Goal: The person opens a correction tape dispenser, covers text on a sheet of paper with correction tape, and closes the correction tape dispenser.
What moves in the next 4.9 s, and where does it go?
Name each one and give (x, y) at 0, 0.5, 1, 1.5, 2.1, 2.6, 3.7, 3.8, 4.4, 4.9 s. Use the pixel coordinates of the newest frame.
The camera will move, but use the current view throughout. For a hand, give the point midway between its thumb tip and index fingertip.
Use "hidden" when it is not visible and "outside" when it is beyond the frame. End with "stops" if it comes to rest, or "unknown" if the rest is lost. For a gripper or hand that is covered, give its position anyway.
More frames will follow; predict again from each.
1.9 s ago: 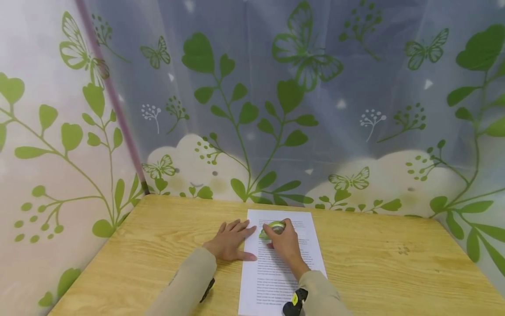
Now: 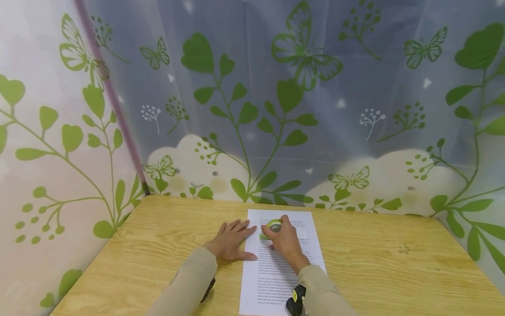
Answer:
green correction tape dispenser: (273, 226) (275, 227) (278, 227) (282, 227) (285, 228) (286, 229) (292, 229) (292, 229) (295, 229) (298, 229)
right hand: (268, 221) (271, 221) (272, 222) (276, 223) (279, 223) (281, 223) (286, 224) (286, 224) (288, 225) (291, 225)

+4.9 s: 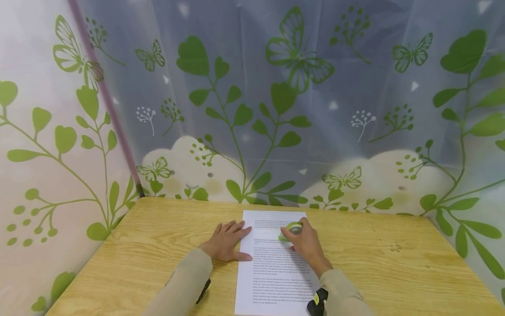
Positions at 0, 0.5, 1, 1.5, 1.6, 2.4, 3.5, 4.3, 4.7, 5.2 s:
green correction tape dispenser: (293, 229) (296, 230) (298, 229) (299, 229) (300, 229) (303, 229) (308, 229) stops
right hand: (286, 225) (289, 224) (290, 224) (292, 225) (292, 225) (296, 223) (301, 222) stops

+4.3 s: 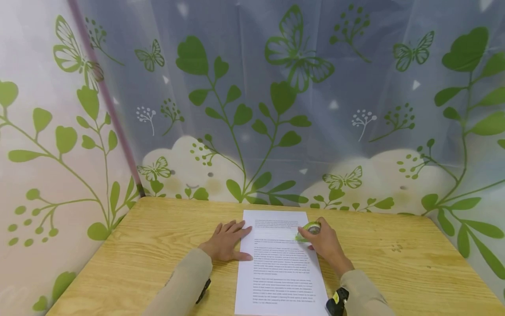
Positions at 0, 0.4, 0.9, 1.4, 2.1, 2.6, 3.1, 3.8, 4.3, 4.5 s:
green correction tape dispenser: (310, 229) (311, 230) (311, 228) (314, 229) (318, 229) (320, 230) (323, 224) (323, 229) (319, 230) (319, 230)
right hand: (302, 224) (302, 224) (303, 224) (307, 222) (309, 224) (312, 222) (315, 217) (316, 219) (313, 221) (312, 220)

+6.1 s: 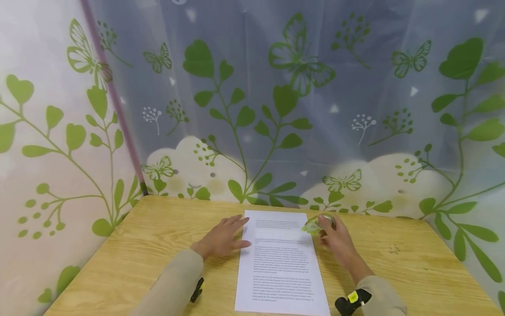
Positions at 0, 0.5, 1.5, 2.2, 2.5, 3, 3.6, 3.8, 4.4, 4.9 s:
green correction tape dispenser: (318, 224) (312, 221) (293, 223) (292, 224) (290, 226) (287, 228) (285, 229) (285, 228) (282, 224) (281, 226)
left hand: (250, 227) (250, 223) (279, 226) (280, 230) (273, 227) (271, 228) (269, 226) (268, 225) (267, 215) (273, 217)
right hand: (317, 213) (311, 214) (294, 218) (294, 218) (292, 221) (290, 223) (288, 225) (290, 224) (286, 221) (283, 222)

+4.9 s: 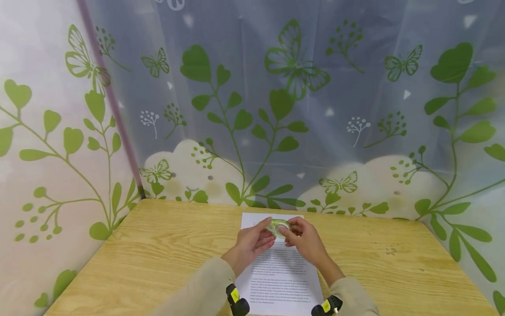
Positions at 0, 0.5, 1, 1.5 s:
green correction tape dispenser: (279, 228) (277, 228) (256, 225) hidden
left hand: (270, 219) (270, 219) (251, 213) unknown
right hand: (280, 223) (279, 224) (293, 218) unknown

